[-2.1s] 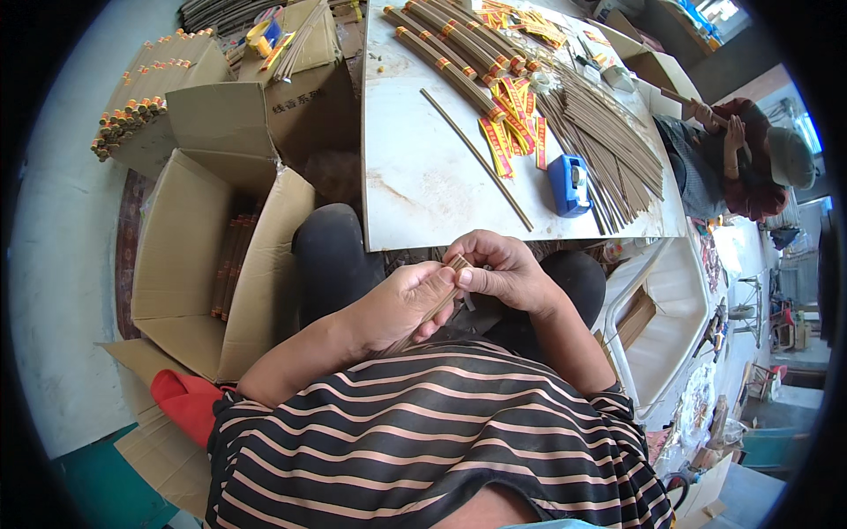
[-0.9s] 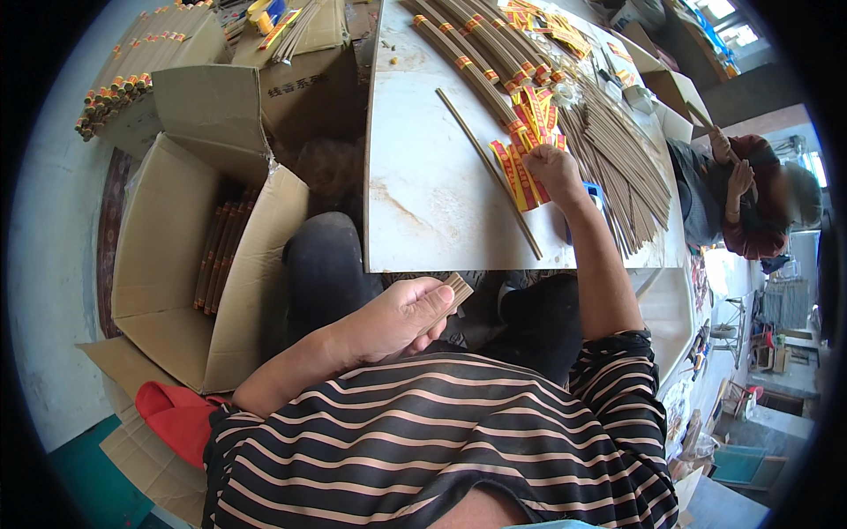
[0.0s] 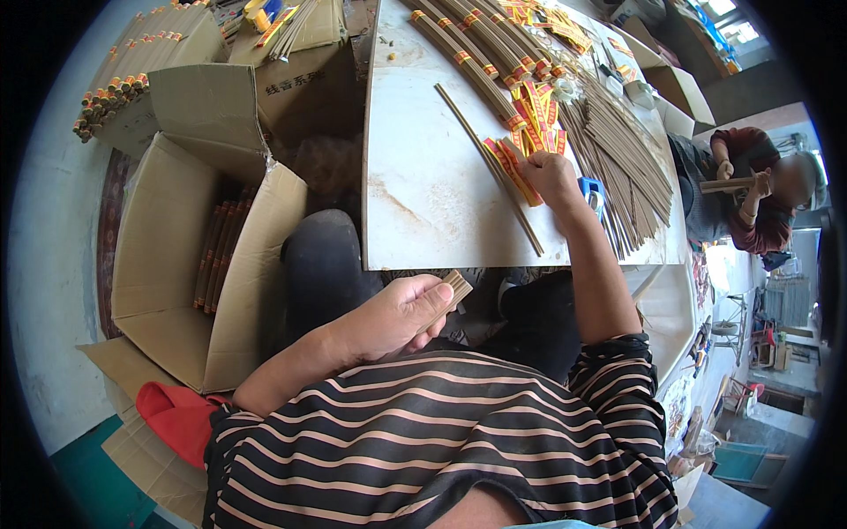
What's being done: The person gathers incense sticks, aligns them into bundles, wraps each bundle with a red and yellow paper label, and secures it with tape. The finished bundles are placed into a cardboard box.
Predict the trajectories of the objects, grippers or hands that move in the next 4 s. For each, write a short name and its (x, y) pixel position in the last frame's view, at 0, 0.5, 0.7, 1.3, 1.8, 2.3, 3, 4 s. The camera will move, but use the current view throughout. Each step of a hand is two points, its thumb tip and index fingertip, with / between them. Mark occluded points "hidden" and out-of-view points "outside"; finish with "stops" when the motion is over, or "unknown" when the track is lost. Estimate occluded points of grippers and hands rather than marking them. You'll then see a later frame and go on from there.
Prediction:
bundle of brown incense sticks: (443, 298) (445, 296) (445, 298) (400, 353) (420, 387) (447, 375) (455, 372) (463, 373)
red and yellow paper label: hidden (529, 144) (536, 149) (475, 290) (477, 347) (492, 324) (490, 331) (497, 334)
left hand: (451, 288)/(451, 315) (452, 287)/(452, 313) (452, 286)/(455, 314) (442, 295)/(457, 286) (470, 329)/(471, 346) (489, 332)/(493, 326) (479, 329)/(496, 340) (490, 329)/(498, 347)
right hand: (522, 163)/(527, 166) (534, 155)/(544, 160) (536, 152)/(545, 156) (473, 306)/(468, 309) (479, 346)/(467, 338) (507, 335)/(505, 335) (499, 340)/(504, 348) (501, 341)/(510, 350)

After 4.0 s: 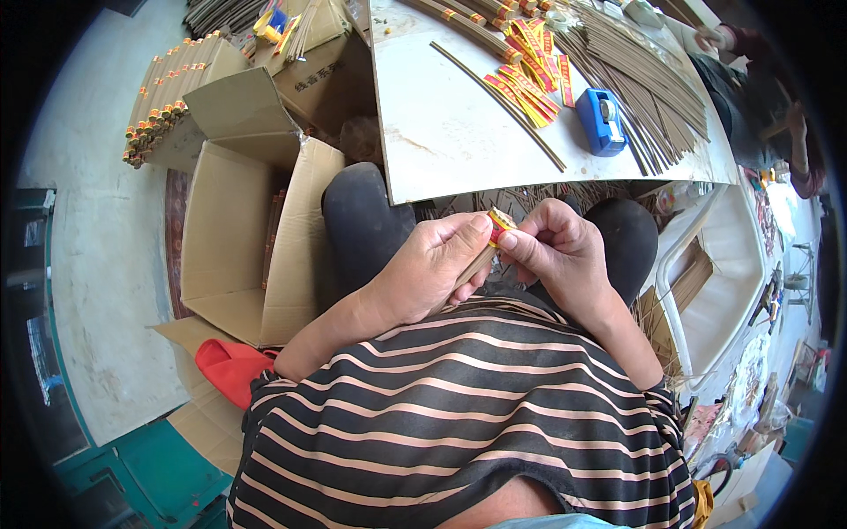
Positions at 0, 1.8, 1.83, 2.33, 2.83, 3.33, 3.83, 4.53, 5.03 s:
bundle of brown incense sticks: (468, 271) (509, 276) (509, 276) (507, 293) (495, 304) (504, 303) (489, 268) (472, 282) (498, 266)
red and yellow paper label: (499, 227) (528, 244) (529, 245) (524, 258) (534, 282) (540, 291) (513, 225) (514, 234) (523, 248)
left hand: (482, 215)/(507, 245) (522, 247)/(512, 196) (522, 247)/(510, 195) (527, 263)/(508, 209) (513, 258)/(519, 223) (532, 263)/(540, 233) (508, 232)/(507, 219) (500, 222)/(517, 235) (529, 262)/(532, 264)
right hand: (504, 233)/(520, 247) (532, 259)/(512, 239) (532, 260)/(512, 240) (532, 260)/(524, 254) (542, 279)/(535, 275) (551, 282)/(546, 283) (514, 246)/(524, 252) (519, 242)/(516, 218) (533, 260)/(531, 243)

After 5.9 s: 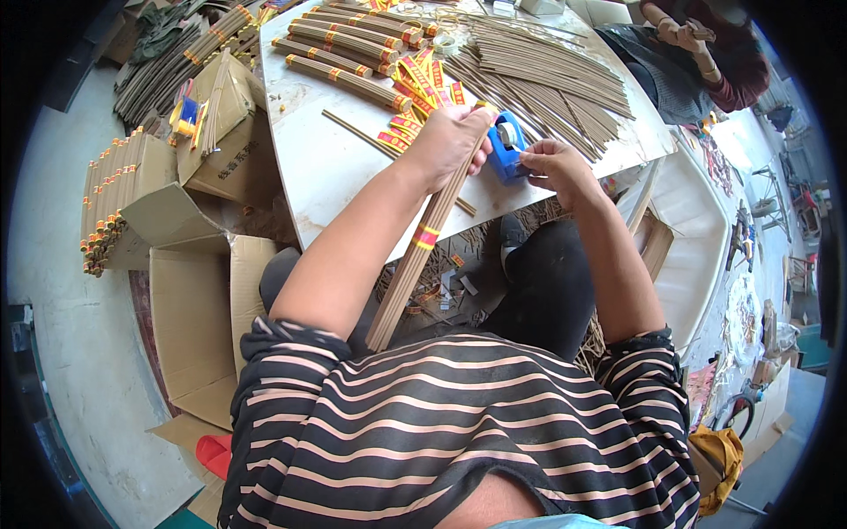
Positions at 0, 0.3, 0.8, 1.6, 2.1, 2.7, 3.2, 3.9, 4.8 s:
bundle of brown incense sticks: (429, 230) (448, 219) (449, 224) (446, 226) (335, 207) (336, 355) (346, 344) (353, 359) (364, 357)
red and yellow paper label: (483, 107) (500, 106) (502, 117) (495, 113) (418, 26) (413, 228) (422, 224) (418, 252) (403, 261)
piece of clear tape: hidden (528, 168) (528, 181) (533, 192) (526, 158) (430, 233) (430, 232) hidden hidden
left hand: (494, 114)/(494, 131) (510, 110)/(508, 127) (510, 121)/(510, 134) (501, 114)/(502, 130) (444, 52)/(448, 62) (435, 265)/(442, 246) (434, 260)/(431, 234) (431, 286)/(439, 266) (371, 255)/(417, 228)
right hand: (519, 155)/(523, 157) (532, 169)/(531, 171) (533, 181)/(531, 183) (546, 179)/(543, 188) (528, 185)/(530, 186) (434, 262)/(443, 253) (427, 249)/(450, 241) (426, 273)/(458, 252) (431, 275)/(425, 256)

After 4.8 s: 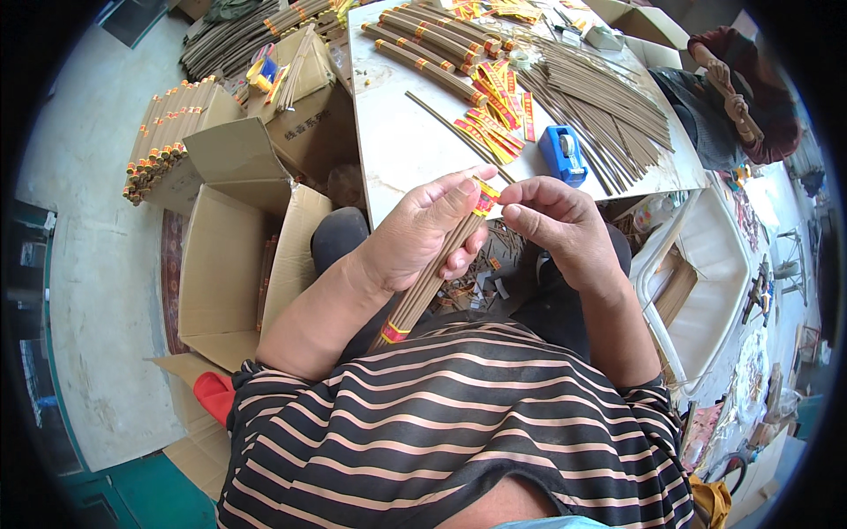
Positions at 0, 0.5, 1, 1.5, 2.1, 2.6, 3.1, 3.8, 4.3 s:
bundle of brown incense sticks: (429, 282) (430, 280) (429, 279) (434, 277) (444, 267) (439, 261) (448, 260) (453, 261) (369, 119)
red and yellow paper label: (484, 198) (486, 198) (485, 198) (488, 199) (504, 194) (494, 178) (502, 188) (502, 198) outside
left hand: (466, 179)/(496, 181) (471, 181)/(493, 181) (469, 179)/(493, 180) (472, 181)/(496, 182) (484, 167)/(515, 157) (470, 157)/(507, 153) (482, 164)/(521, 156) (482, 162)/(529, 156) outside
right hand: (507, 211)/(501, 201) (499, 212)/(502, 215) (500, 210)/(500, 216) (503, 209)/(498, 217) (496, 201)/(481, 205) (538, 194)/(517, 200) (504, 198)/(503, 185) (518, 207)/(503, 193) (508, 254)/(478, 249)

